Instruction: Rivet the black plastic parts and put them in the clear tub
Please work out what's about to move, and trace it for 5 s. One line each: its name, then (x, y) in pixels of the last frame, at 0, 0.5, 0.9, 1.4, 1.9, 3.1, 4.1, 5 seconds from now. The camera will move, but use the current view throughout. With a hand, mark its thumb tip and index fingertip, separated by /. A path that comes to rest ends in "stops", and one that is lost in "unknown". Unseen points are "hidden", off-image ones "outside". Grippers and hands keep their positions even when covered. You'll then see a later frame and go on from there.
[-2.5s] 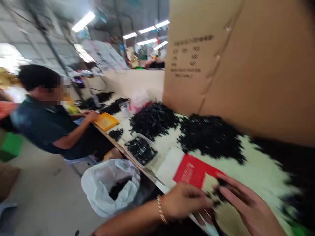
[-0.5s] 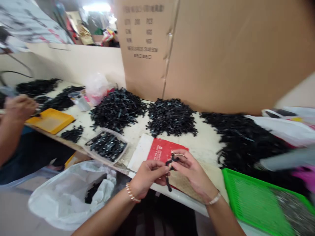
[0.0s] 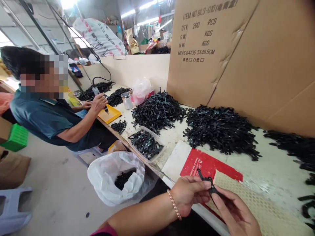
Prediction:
black plastic strip: (205, 182) (218, 192) (276, 225) (269, 225) (268, 225) (271, 228) (270, 228) (268, 225)
black plastic link: (215, 191) (226, 197) (286, 228) (277, 228) (277, 228) (280, 230) (279, 230) (277, 228)
left hand: (213, 183)/(203, 186) (233, 195)/(221, 193) outside/(279, 225) outside/(272, 225) outside/(272, 226) outside/(276, 228) outside/(276, 228) outside/(274, 228)

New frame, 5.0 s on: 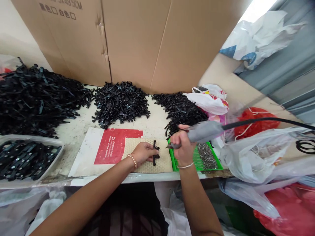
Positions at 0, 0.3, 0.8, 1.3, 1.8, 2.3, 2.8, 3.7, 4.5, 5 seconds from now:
grey electric riveting driver: (199, 134) (212, 145) (206, 143) (205, 143) (205, 143) (220, 144) (190, 138) stops
right hand: (182, 131)/(181, 128) (200, 138)/(198, 138) (193, 140)/(192, 138) (192, 140)/(191, 138) (191, 140)/(191, 139) (201, 138)/(198, 134) (177, 135)/(175, 134) (176, 137)/(175, 135) stops

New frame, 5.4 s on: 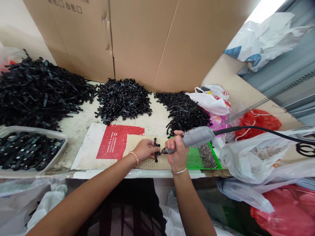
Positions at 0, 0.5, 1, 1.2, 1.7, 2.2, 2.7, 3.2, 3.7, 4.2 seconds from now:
grey electric riveting driver: (193, 138) (191, 138) (187, 138) (185, 137) (213, 144) (208, 143) (208, 143) (219, 141) (190, 133) (190, 133)
right hand: (177, 136)/(176, 134) (176, 136)/(175, 134) (170, 139)/(169, 139) (169, 140)/(167, 138) (199, 138)/(198, 137) (194, 140)/(194, 138) (194, 139)/(193, 139) (202, 135)/(199, 131) (178, 129)/(176, 128) (177, 130)/(176, 129)

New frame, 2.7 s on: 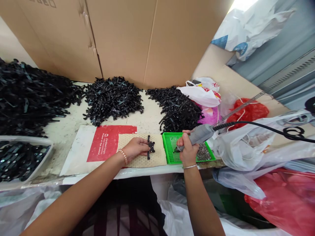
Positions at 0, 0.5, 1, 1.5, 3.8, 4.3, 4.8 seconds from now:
grey electric riveting driver: (198, 136) (206, 133) (174, 126) (174, 127) (180, 115) stops
left hand: (153, 150)/(152, 146) (153, 150)/(152, 146) (153, 150)/(152, 146) (154, 150)/(151, 146) (54, 115)/(60, 118) (58, 114)/(63, 117) (35, 96)/(37, 97)
right hand: (184, 133)/(184, 133) (191, 128)/(189, 124) (167, 124)/(166, 124) (166, 125)/(166, 124) (135, 135)/(133, 123) (159, 117)/(156, 117) (163, 119)/(162, 120)

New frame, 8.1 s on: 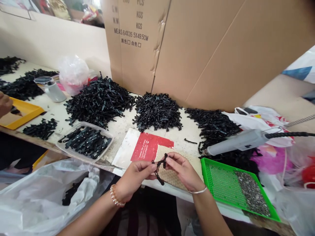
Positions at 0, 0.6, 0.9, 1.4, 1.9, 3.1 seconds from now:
black plastic strip: (158, 176) (164, 190) (163, 186) (161, 182) (161, 180) (160, 177)
black plastic link: (164, 161) (166, 168) (164, 166) (163, 163) (161, 161) (159, 158)
left hand: (159, 166)/(160, 172) (168, 180)/(168, 186) (169, 177)/(167, 184) (167, 173)/(164, 179) (164, 170)/(164, 177) (162, 166)/(161, 174)
right hand: (167, 159)/(165, 159) (167, 164)/(166, 165) (165, 162)/(165, 164) (164, 167)/(165, 161) (163, 164)/(163, 160) (161, 160)/(161, 157)

